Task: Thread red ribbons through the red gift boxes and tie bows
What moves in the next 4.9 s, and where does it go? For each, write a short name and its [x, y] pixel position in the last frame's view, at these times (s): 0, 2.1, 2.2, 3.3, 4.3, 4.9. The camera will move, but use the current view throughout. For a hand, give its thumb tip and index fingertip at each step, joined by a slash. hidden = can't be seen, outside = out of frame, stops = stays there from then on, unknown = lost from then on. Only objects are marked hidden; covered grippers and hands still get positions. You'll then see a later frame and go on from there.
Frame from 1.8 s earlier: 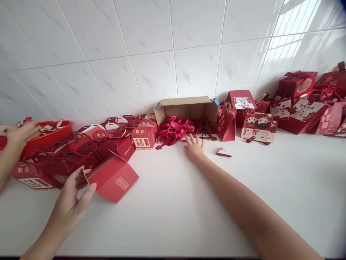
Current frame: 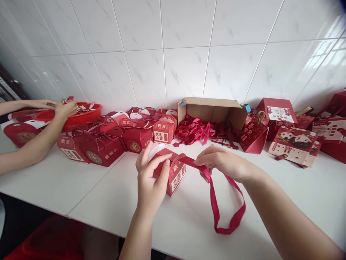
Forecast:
red gift box with rounded flaps and cream label: [172, 173] [180, 186] [181, 186] [189, 193] [197, 194] [197, 194]
red satin ribbon: [217, 213] hidden [233, 204] [210, 189] [199, 174] [199, 172]
left hand: [167, 161]/[171, 156] [175, 162]/[169, 161] [176, 164]/[169, 162] [185, 165]/[180, 164] [125, 156]/[124, 157] [168, 172]/[164, 178]

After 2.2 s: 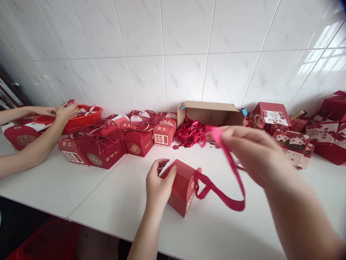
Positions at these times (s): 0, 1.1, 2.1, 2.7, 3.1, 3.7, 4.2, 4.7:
red gift box with rounded flaps and cream label: [181, 187] [189, 194] [196, 195] stops
red satin ribbon: [230, 201] [208, 189] [198, 175] [198, 172] [198, 170] [196, 165] [197, 165] [198, 174]
left hand: [176, 166]/[170, 164] [185, 167]/[181, 166] [128, 158]/[126, 159] [169, 174]/[165, 180] [181, 189]/[182, 192] [166, 162]/[165, 159] [146, 152]/[142, 156] [161, 121]/[158, 121]
right hand: [224, 139]/[222, 149] [185, 167]/[183, 173] [222, 169]/[221, 169] [237, 185]/[238, 187] [221, 195]/[212, 188] [240, 179]/[240, 178] [252, 172]/[259, 175] [266, 142]/[260, 138]

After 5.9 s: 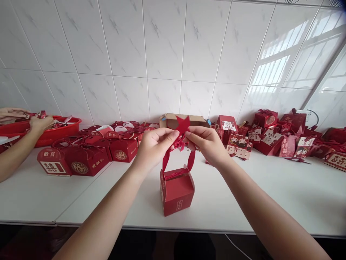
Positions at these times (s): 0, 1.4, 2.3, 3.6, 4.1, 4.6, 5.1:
red satin ribbon: [177, 162] [175, 169] [185, 178] [179, 185] [186, 176] [183, 175] [178, 178]
left hand: [179, 132]/[179, 140] [120, 189]/[132, 168] [117, 213]/[125, 202] [174, 184]/[158, 193] [181, 181]/[174, 171] [176, 173]/[170, 167] [169, 177]/[162, 190]
right hand: [186, 134]/[182, 136] [210, 158]/[209, 165] [222, 176]/[222, 174] [194, 183]/[204, 193] [201, 173]/[197, 175] [182, 176]/[181, 178] [179, 175]/[179, 181]

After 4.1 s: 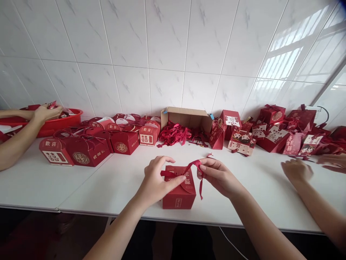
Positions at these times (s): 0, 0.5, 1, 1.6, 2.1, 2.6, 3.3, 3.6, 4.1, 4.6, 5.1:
red gift box with rounded flaps and cream label: [179, 188] [179, 190] [179, 189] [178, 189] [178, 190] [179, 191] [179, 191] [178, 193] [183, 196] [180, 199] [181, 199]
red satin ribbon: [187, 170] [183, 169] [178, 171] [181, 166] [180, 166] [178, 169] [178, 170] [180, 168] [181, 179] [179, 179] [179, 187]
left hand: [181, 175]/[174, 164] [176, 166]/[170, 161] [169, 170]/[162, 183] [183, 145]/[185, 156] [180, 171]/[179, 168] [175, 175]/[176, 175] [177, 168]/[179, 171] [176, 169]/[175, 168] [178, 176]/[178, 178] [177, 175]/[178, 178] [174, 171]/[177, 173]
right hand: [201, 167]/[198, 169] [182, 170]/[181, 171] [179, 169]/[178, 175] [177, 171]/[182, 183] [178, 171]/[178, 174] [181, 170]/[183, 170] [179, 171]/[177, 181] [179, 169]/[177, 176] [187, 179]/[195, 188] [185, 175]/[183, 175] [187, 189]/[173, 188]

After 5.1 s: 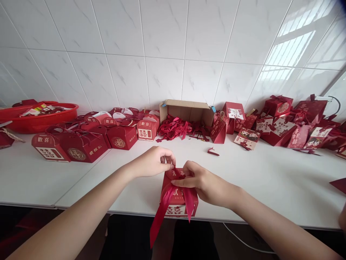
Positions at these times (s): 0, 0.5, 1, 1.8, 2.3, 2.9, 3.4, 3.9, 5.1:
red gift box with rounded flaps and cream label: [180, 195] [180, 195] [180, 195] [177, 196] [179, 199] [179, 199] [179, 201] stops
red satin ribbon: [177, 183] [178, 185] [178, 183] [180, 181] [181, 180] [182, 183] [184, 185] [183, 183] [184, 186]
left hand: [172, 167]/[175, 169] [180, 175]/[176, 182] [172, 179]/[169, 180] [183, 175]/[169, 179] unknown
right hand: [185, 186]/[170, 186] [185, 186]/[173, 191] [185, 185]/[174, 192] [186, 182]/[182, 174] [187, 174]/[190, 173] [197, 176]/[194, 173] [192, 184]/[188, 177] [190, 179]/[189, 181] [200, 181]/[195, 172]

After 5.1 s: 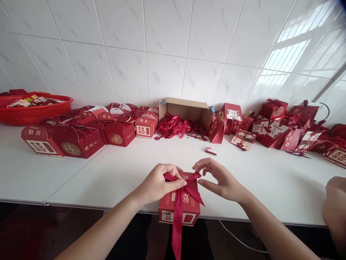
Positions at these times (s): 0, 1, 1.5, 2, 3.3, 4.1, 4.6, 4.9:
red gift box with rounded flaps and cream label: [180, 201] [178, 203] [179, 202] [245, 161] [263, 155] stops
red satin ribbon: [184, 183] [184, 185] [183, 184] [246, 151] [264, 146] stops
dark red gift box with gold emblem and cord handle: [79, 142] [79, 142] [79, 142] [79, 142] [104, 159] [132, 169] [137, 174] [137, 174]
left hand: [187, 182]/[179, 187] [185, 185]/[168, 184] [186, 183]/[177, 185] [153, 180]/[151, 170] [99, 162]/[103, 152] [130, 147]/[131, 146] [114, 162]/[110, 159] [111, 171]/[109, 167]
right hand: [200, 179]/[195, 170] [201, 171]/[197, 171] [196, 214]/[199, 167] [237, 182]/[275, 172] [238, 184]/[247, 174] [238, 184]/[247, 174] [226, 178]/[227, 171] [187, 144]/[184, 142]

